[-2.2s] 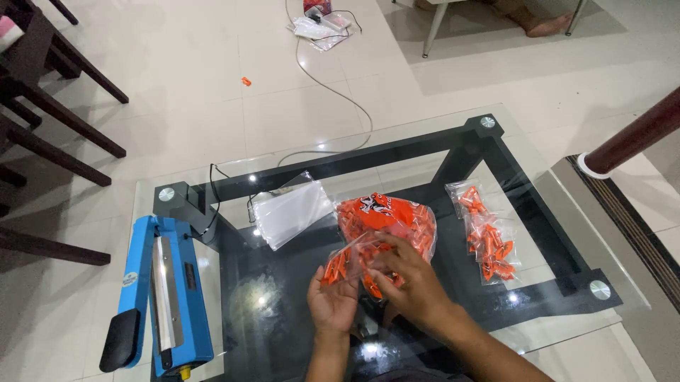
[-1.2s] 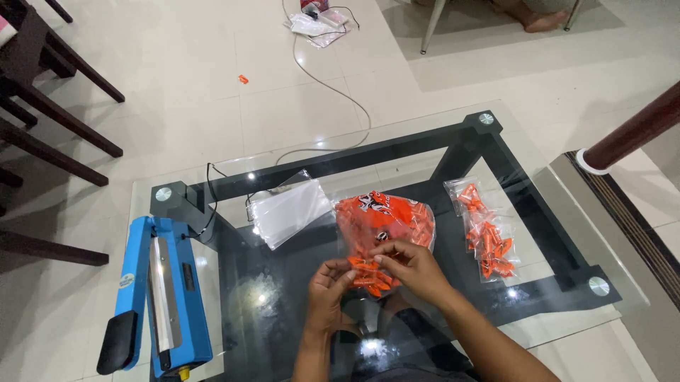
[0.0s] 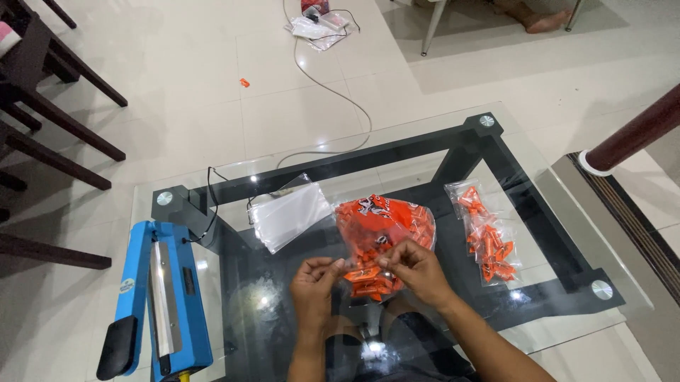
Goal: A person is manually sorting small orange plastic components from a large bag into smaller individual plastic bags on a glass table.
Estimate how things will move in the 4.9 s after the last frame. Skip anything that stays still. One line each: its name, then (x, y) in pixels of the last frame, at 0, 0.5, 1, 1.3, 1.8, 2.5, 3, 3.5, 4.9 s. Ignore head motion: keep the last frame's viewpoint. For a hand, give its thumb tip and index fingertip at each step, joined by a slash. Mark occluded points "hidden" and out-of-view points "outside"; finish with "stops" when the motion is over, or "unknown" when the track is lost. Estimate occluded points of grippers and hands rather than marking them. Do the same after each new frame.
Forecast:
small clear bag of orange pieces: (364, 276) (355, 270) (360, 264) (374, 261) (362, 269) (360, 266) (360, 273) (354, 275) (498, 259)
left hand: (340, 261)/(331, 263) (335, 273)/(333, 264) (306, 275)/(290, 261) (281, 274)/(238, 292) (314, 270)/(282, 266) (315, 269)/(285, 264) (354, 281)/(344, 269) (350, 278)/(343, 267) (320, 282)/(291, 275)
right hand: (383, 264)/(394, 265) (369, 274)/(364, 260) (376, 264)/(372, 259) (393, 253)/(391, 242) (379, 262)/(380, 243) (373, 262)/(374, 242) (372, 261)/(372, 243) (365, 271)/(364, 269) (522, 247)/(523, 245)

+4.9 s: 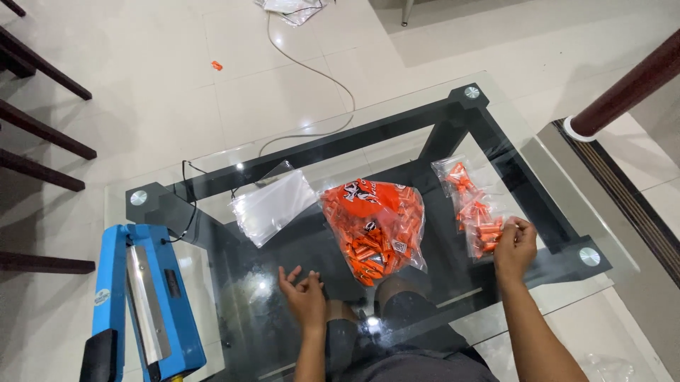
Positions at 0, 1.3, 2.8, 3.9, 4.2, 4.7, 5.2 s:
small clear bag of orange pieces: (488, 236) (469, 210) (471, 222) stops
small clear plastic bag: hidden hidden (280, 206) (343, 265) (353, 270) (352, 274) (334, 274)
left hand: (309, 273)/(280, 268) (314, 262)/(308, 251) (282, 230)/(283, 225) (347, 265)/(333, 254) (353, 273)/(352, 265) (348, 283)/(349, 275) (327, 273)/(327, 280)
right hand: (512, 222)/(512, 220) (443, 213)/(471, 188) (400, 209)/(406, 185) (353, 261)/(361, 262) (355, 268)/(362, 268) (348, 274)/(359, 271) (342, 277)/(335, 271)

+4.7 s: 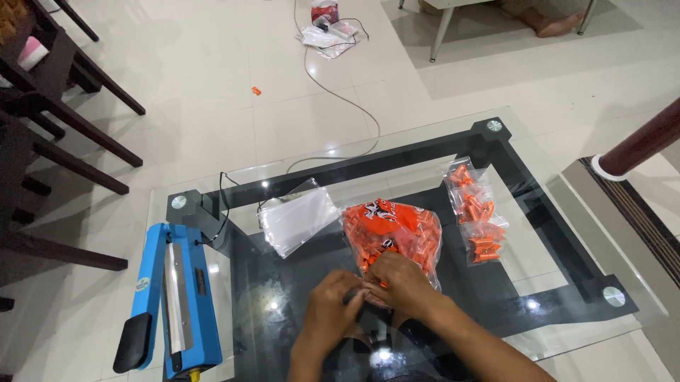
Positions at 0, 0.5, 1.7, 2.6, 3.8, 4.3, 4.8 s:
small clear plastic bag: (365, 286) (348, 284) (354, 261) (330, 292) (335, 287) (332, 286) (332, 281)
left hand: (361, 294)/(363, 286) (341, 282)/(342, 290) (363, 280)/(365, 274) (295, 272)/(294, 265) (301, 265)/(314, 263) stops
right hand: (362, 286)/(373, 284) (355, 287)/(349, 280) (362, 282)/(351, 254) (344, 326)/(335, 319) (346, 317)/(331, 299) (346, 327)/(339, 309) (347, 327)/(338, 306)

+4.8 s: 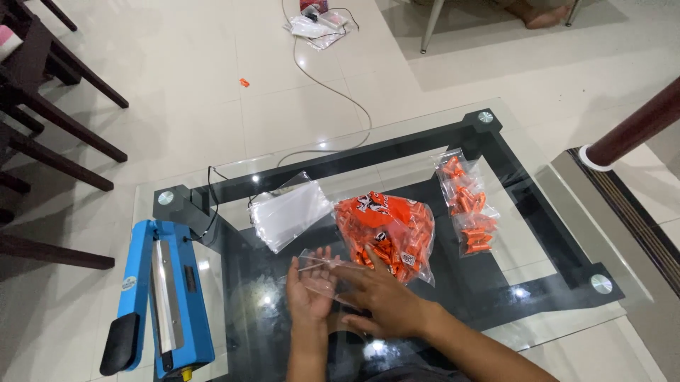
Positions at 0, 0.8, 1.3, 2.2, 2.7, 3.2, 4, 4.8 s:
handful of orange pieces: hidden hidden hidden hidden hidden (378, 253) (369, 248) (318, 273)
left hand: (296, 258)/(312, 254) (282, 257)/(300, 254) (280, 263)/(299, 259) (283, 268)/(302, 259) (280, 271)/(302, 260) (284, 274)/(308, 263) (292, 275)/(316, 264) (303, 277)/(325, 259)
right hand: (343, 322)/(334, 301) (402, 232)/(403, 223) (374, 264)/(366, 248) (378, 257)/(365, 237) (376, 250)/(369, 249) (363, 254)/(366, 243) (369, 257)/(364, 228) (365, 252)/(361, 248)

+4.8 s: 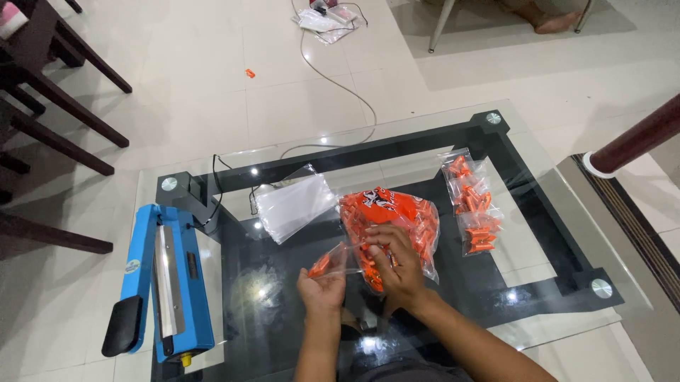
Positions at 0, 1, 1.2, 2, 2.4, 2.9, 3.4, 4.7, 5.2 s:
handful of orange pieces: hidden hidden hidden hidden hidden hidden hidden (365, 260) (355, 270)
right hand: (372, 245)/(368, 241) (375, 271)/(369, 259) (365, 286)/(368, 262) (377, 260)/(352, 223) (360, 264)/(352, 240) (360, 267)/(355, 254) (361, 263)/(356, 252) (380, 249)/(377, 258) (361, 268)/(355, 261)

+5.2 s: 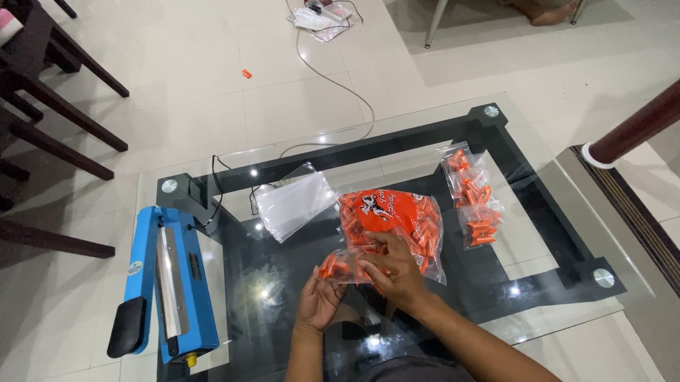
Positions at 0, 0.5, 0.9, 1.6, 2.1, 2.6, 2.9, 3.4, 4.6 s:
small clear plastic bag: (346, 266) (347, 265) (356, 268) (367, 270) (362, 273) (360, 271) (357, 264) (362, 254) (357, 254)
handful of orange pieces: (358, 266) (340, 262) hidden hidden hidden hidden hidden hidden hidden
left hand: (317, 267)/(337, 258) (319, 271)/(331, 251) (343, 283)/(345, 262) (361, 277)/(361, 270) (344, 264)/(347, 260) (339, 262)/(337, 257) (337, 260)/(337, 255) (339, 253)/(344, 249) (345, 250)/(346, 249)
right hand: (364, 264)/(357, 257) (365, 264)/(363, 259) (367, 258)/(384, 215) (375, 265)/(372, 265) (372, 264)/(369, 262) (374, 257)/(372, 253) (374, 255)/(374, 252) (380, 244)/(376, 244) (372, 263)/(365, 248)

